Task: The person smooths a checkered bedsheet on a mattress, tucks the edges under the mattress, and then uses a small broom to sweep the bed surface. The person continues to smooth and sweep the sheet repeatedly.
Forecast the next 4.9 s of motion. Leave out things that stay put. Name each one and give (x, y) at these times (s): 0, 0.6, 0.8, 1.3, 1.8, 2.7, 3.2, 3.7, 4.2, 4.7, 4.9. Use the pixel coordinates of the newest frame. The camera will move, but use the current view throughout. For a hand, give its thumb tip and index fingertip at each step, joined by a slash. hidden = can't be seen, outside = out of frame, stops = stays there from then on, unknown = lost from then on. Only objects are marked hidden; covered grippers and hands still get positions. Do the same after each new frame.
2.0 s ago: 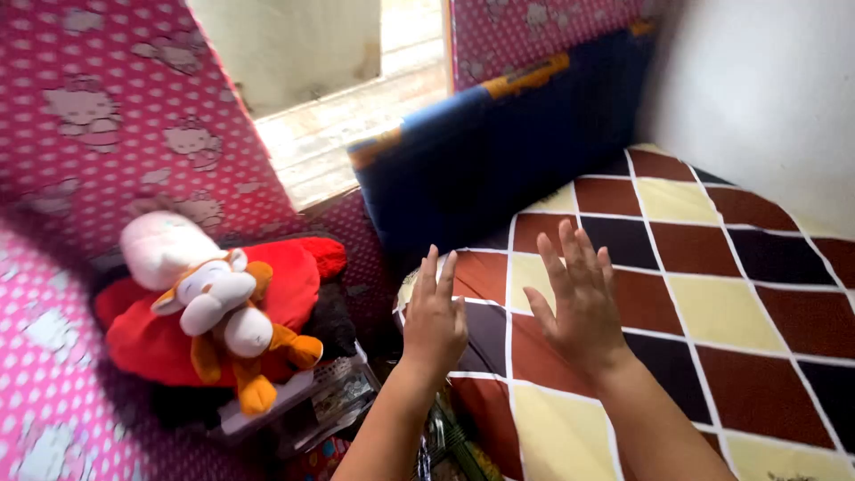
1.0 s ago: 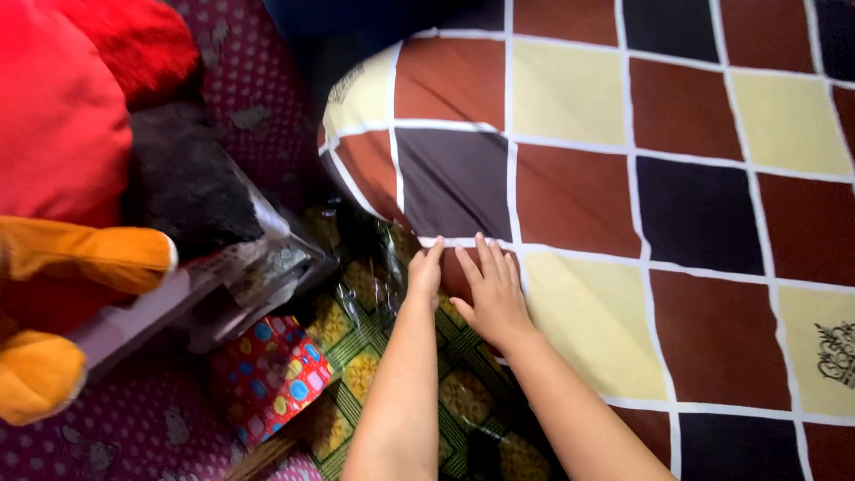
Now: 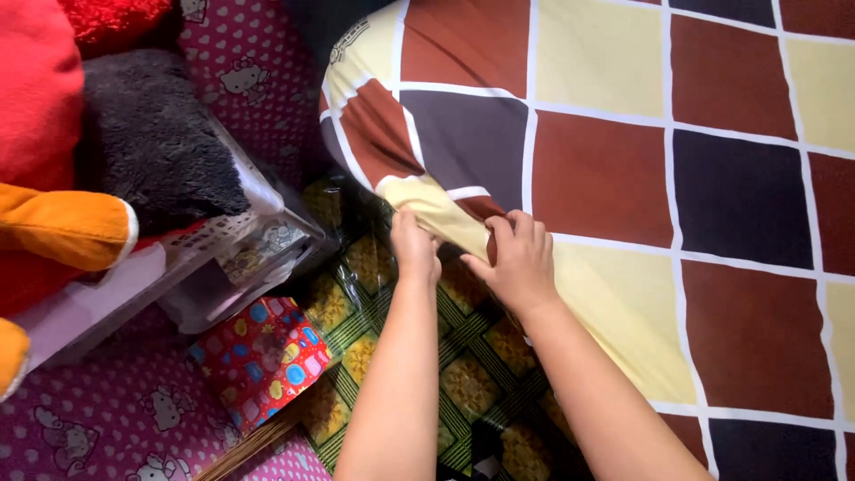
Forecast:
checkered bedsheet: (628, 214) (598, 204) (598, 211) (587, 174) (577, 107) (551, 100) (553, 102) (607, 101) stops
left hand: (403, 205)/(411, 199) (392, 213)/(377, 211) (388, 243)/(369, 242) (379, 177)/(354, 169) (361, 124)/(348, 114) (322, 74)/(320, 92) (318, 68)/(317, 89) (412, 83)/(407, 56) (450, 73)/(436, 43) (446, 41)/(425, 20) (468, 15)/outside
right hand: (469, 261)/(490, 222) (423, 277)/(426, 264) (444, 245)/(445, 211) (429, 227)/(420, 189) (408, 163)/(404, 123) (390, 82)/(402, 42) (365, 90)/(363, 57) (432, 106)/(434, 64) (503, 103)/(523, 69) (499, 72)/(530, 47) (512, 43)/(544, 20)

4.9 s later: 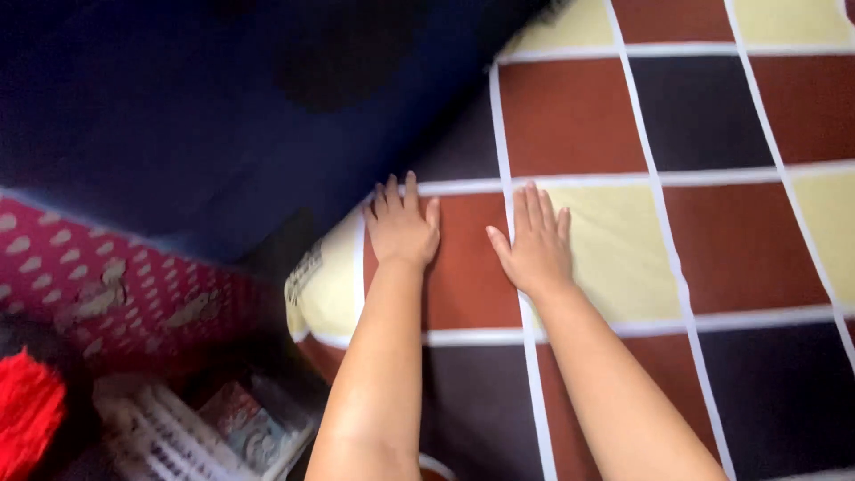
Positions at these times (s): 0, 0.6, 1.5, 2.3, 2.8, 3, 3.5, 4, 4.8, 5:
checkered bedsheet: (621, 254) (561, 202) (531, 209) (838, 312) stops
left hand: (435, 201)/(410, 175) (425, 168)/(395, 195) (350, 228)/(349, 238) (366, 299)/(335, 273) (541, 268)/(483, 198) outside/(809, 145) unknown
right hand: (490, 231)/(520, 194) (489, 96)/(504, 71) (352, 222)/(369, 222) (420, 317)/(419, 272) (651, 363)/(697, 290) outside unknown

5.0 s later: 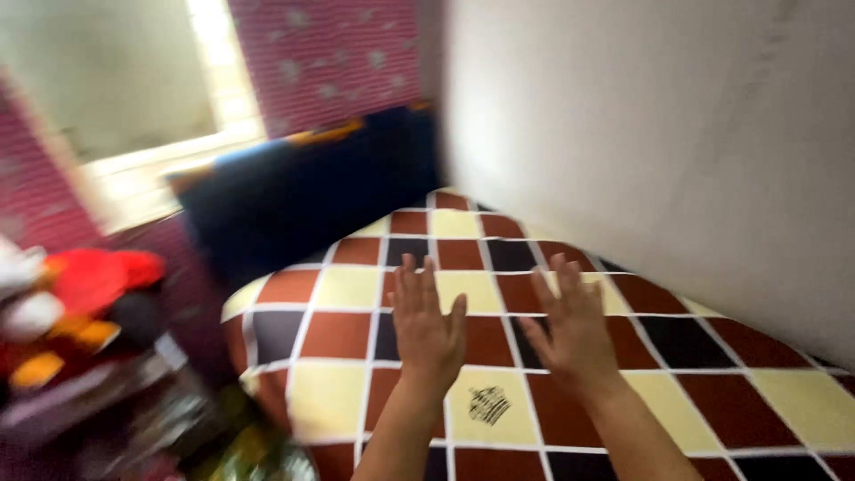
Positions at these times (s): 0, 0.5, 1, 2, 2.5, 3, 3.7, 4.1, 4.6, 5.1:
checkered bedsheet: (514, 354) (514, 354) (514, 354) (551, 473) outside (558, 458) (556, 470) (544, 468) (544, 469) outside
left hand: (465, 300)/(429, 259) (392, 400)/(352, 370) outside outside outside outside outside outside outside outside
right hand: (522, 325)/(531, 273) (461, 414)/(465, 361) outside outside outside outside outside outside outside outside

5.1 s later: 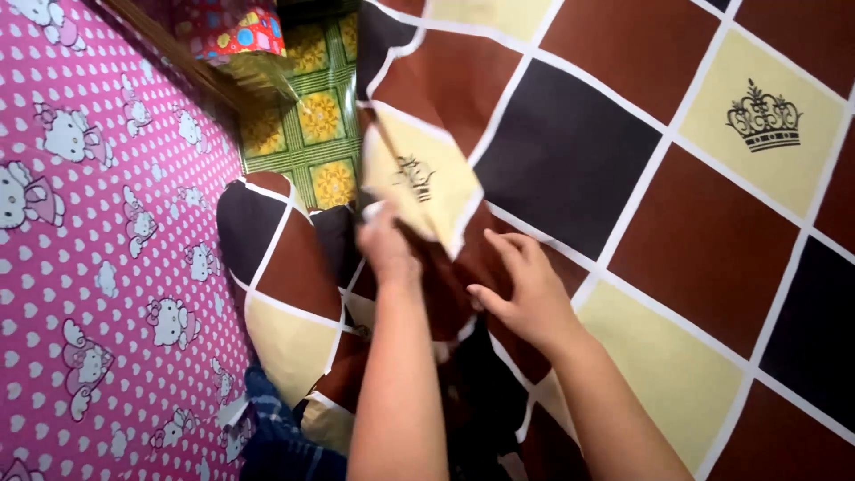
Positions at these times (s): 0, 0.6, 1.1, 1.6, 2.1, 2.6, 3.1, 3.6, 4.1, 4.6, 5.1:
checkered bedsheet: (641, 227) (633, 225) (663, 232) (676, 253) (676, 253) (676, 253) (676, 253) (676, 253) hidden hidden hidden
left hand: (390, 202)/(382, 206) (528, 231)/(502, 222) (502, 235)/(500, 239) (569, 235)/(556, 196) (623, 325)/(601, 283) (609, 412)/(592, 373) outside outside outside outside outside
right hand: (472, 295)/(486, 233) (529, 254)/(544, 209) (526, 266)/(548, 221) (594, 299)/(623, 263) (636, 378)/(657, 341) (640, 473)/(656, 430) outside outside outside outside outside

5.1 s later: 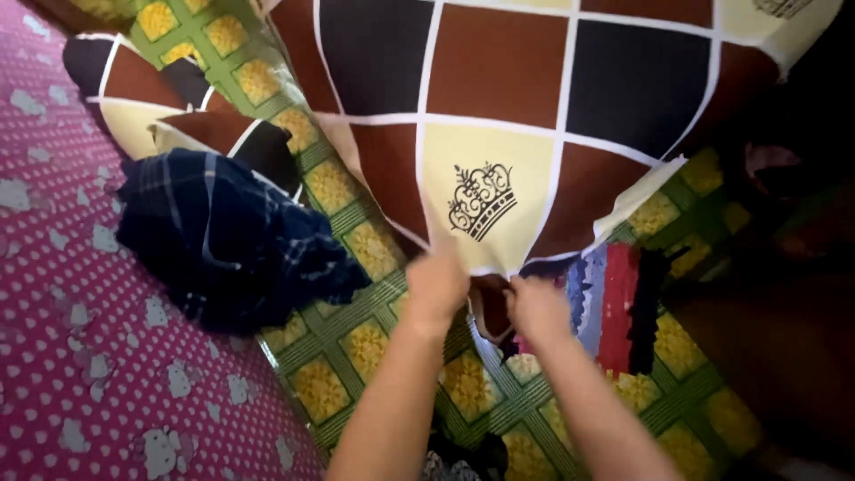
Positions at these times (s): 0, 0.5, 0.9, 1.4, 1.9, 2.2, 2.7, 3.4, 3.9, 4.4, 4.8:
checkered bedsheet: (521, 114) outside stops
left hand: (461, 266)/(453, 271) (472, 184)/(429, 168) (463, 231)/(454, 235) (385, 144)/(325, 87) outside outside outside outside outside outside outside
right hand: (508, 297)/(517, 296) (494, 202)/(510, 168) (503, 225)/(507, 189) (508, 180)/(523, 101) (434, 54)/outside outside outside outside outside outside outside

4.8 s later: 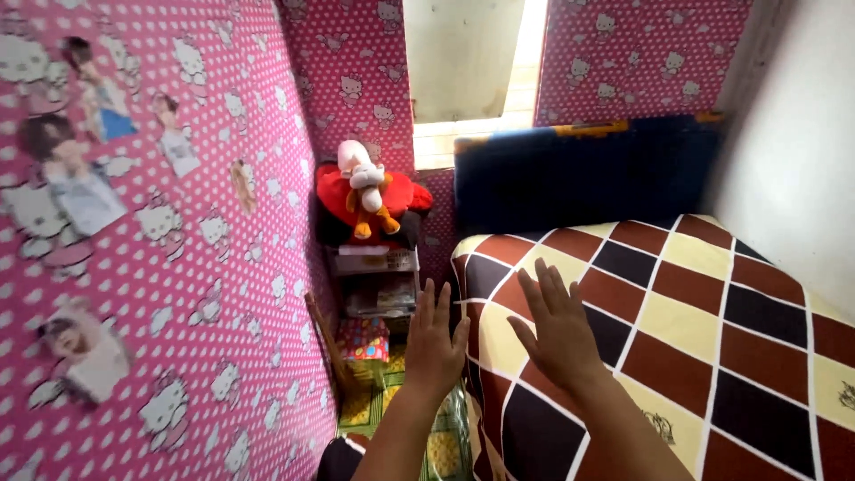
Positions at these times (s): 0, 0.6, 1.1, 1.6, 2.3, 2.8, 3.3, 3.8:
left hand: (466, 323)/(445, 286) (475, 281)/(457, 253) (440, 222)/(431, 199) (407, 210)/(395, 191) (361, 225)/(347, 209) (334, 277)/(319, 264) (332, 317)/(319, 314) (329, 326)/(316, 322)
right hand: (512, 320)/(523, 272) (510, 277)/(520, 237) (464, 220)/(471, 188) (432, 203)/(436, 172) (383, 215)/(381, 186) (351, 264)/(348, 239) (332, 308)/(329, 292) (316, 315)/(314, 308)

